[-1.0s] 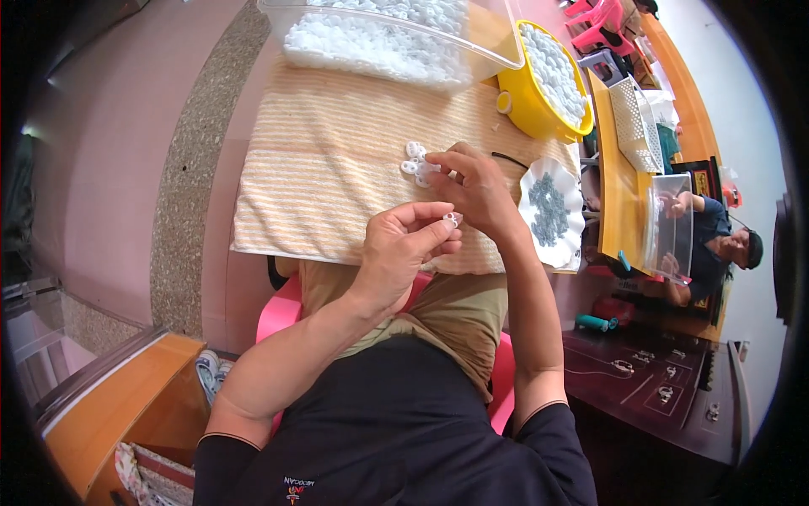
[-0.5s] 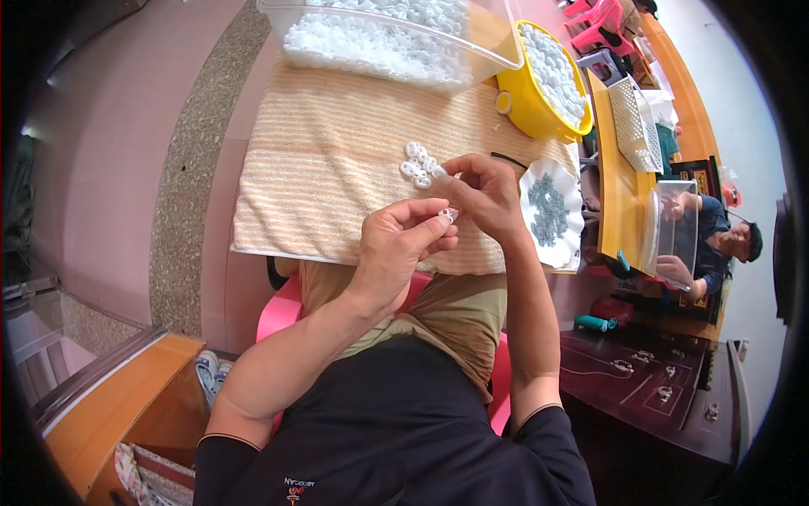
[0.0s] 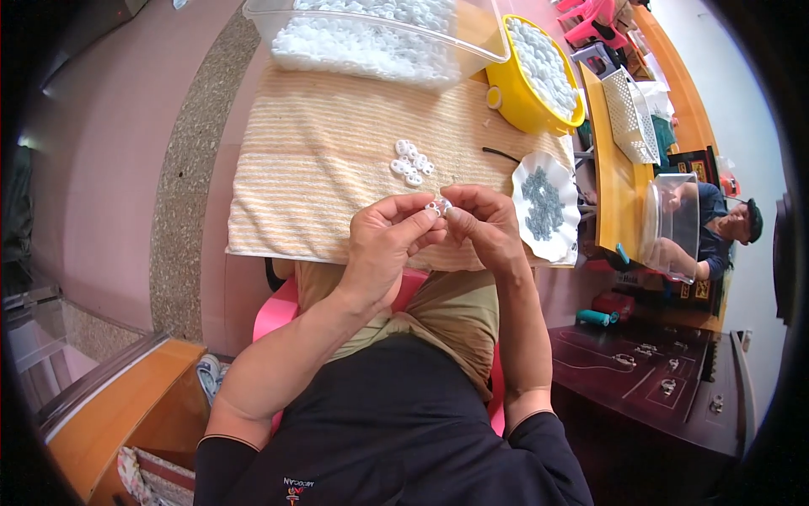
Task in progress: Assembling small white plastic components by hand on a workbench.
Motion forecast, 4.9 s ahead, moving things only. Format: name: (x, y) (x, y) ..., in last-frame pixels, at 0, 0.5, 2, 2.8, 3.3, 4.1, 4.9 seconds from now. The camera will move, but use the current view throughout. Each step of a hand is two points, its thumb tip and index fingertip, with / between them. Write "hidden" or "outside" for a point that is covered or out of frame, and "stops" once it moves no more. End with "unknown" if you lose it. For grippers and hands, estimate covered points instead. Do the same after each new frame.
right hand: (451, 210)/(444, 193) (448, 216)/(442, 197) (448, 219)/(441, 200) (453, 219)/(448, 195) (459, 221)/(451, 198) (457, 226)/(450, 202) (454, 230)/(445, 208)

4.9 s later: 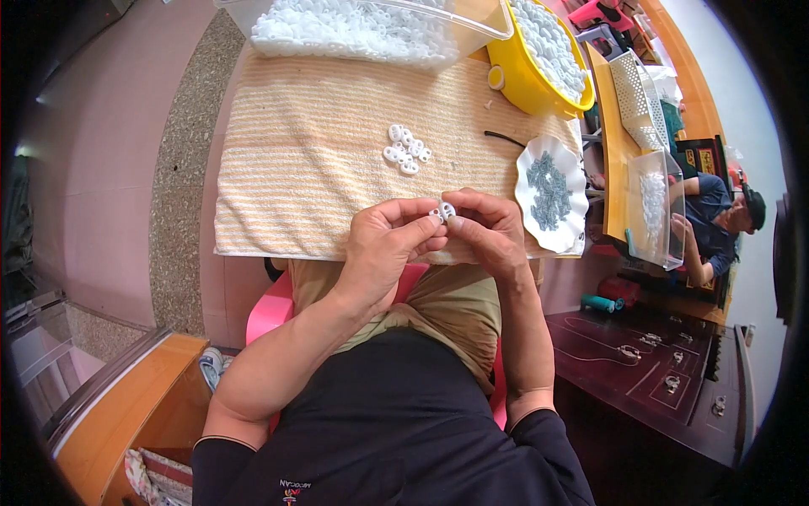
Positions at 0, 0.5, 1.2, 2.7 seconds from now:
small white plastic part with holes: (436, 215) (439, 215) (440, 217) (442, 232)
white oval plastic cap with holes: (447, 211) (448, 213) (448, 216) (450, 229)
left hand: (434, 218)/(438, 207) (436, 218)/(440, 209) (438, 221)/(439, 213) (441, 231)/(440, 227)
right hand: (454, 222)/(444, 198) (454, 225)/(444, 200) (456, 226)/(445, 202) (460, 240)/(444, 219)

